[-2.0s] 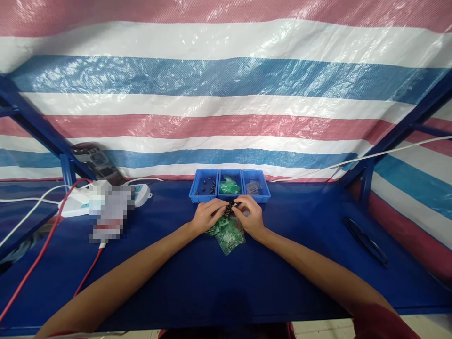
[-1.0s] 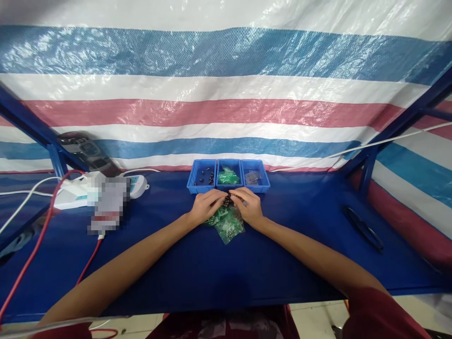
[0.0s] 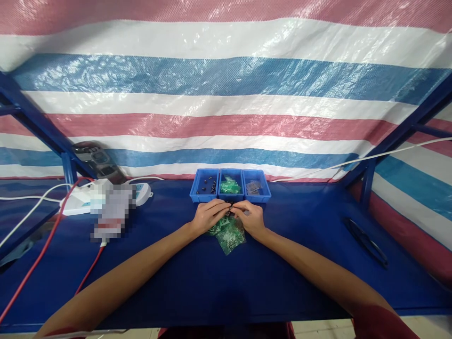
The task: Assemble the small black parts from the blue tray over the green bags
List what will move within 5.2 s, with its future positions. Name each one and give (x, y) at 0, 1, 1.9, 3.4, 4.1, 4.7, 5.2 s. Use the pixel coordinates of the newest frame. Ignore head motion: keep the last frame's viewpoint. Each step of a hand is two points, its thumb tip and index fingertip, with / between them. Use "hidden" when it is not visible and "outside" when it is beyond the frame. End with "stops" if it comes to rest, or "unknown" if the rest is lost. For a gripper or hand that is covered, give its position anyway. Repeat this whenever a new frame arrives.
right hand: (232, 208)/(233, 208) (234, 208)/(231, 205) (234, 208)/(231, 207) (243, 198)/(239, 199) (234, 204)/(232, 204) (235, 205)/(233, 207) (233, 206)/(233, 210)

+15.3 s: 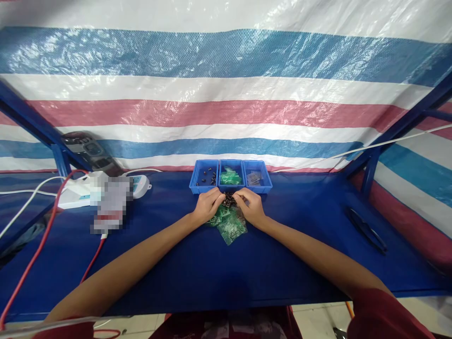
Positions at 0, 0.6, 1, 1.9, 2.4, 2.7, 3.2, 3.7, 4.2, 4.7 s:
left hand: (223, 197)/(221, 204) (225, 200)/(230, 197) (224, 200)/(229, 198) (228, 202)/(229, 199) (226, 199)/(228, 198) (226, 199)/(229, 196) (227, 200)/(230, 197) (226, 199)/(228, 197) (225, 201)/(229, 197) (223, 194)/(225, 191)

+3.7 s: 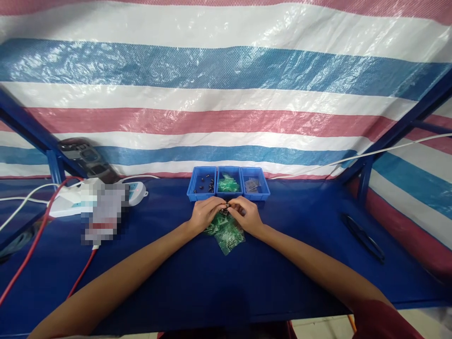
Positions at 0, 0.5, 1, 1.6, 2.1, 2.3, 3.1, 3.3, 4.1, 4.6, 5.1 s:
clear bag of green parts: (228, 237) (228, 237) (228, 237) (228, 237) (228, 237) (232, 235) (225, 216) (225, 204) (227, 207) stops
small black part: (227, 204) (229, 205) (224, 199) (207, 178) hidden hidden hidden hidden hidden hidden hidden
left hand: (225, 207)/(227, 205) (224, 209)/(227, 205) (221, 202)/(223, 199) (208, 178)/(205, 177) (228, 250)/(216, 240) (231, 261)/(223, 244) (222, 203)/(221, 207) (218, 194)/(219, 196) (225, 206)/(225, 205) (225, 207)/(223, 210) (226, 207)/(226, 203)
right hand: (230, 209)/(228, 206) (231, 209)/(229, 208) (234, 207)/(229, 210) (234, 206)/(229, 210) (236, 205)/(231, 209) (236, 204)/(231, 208) (240, 207)/(232, 210) (234, 207)/(235, 213) (233, 206)/(235, 210) (233, 206)/(233, 208) (232, 206)/(232, 206)

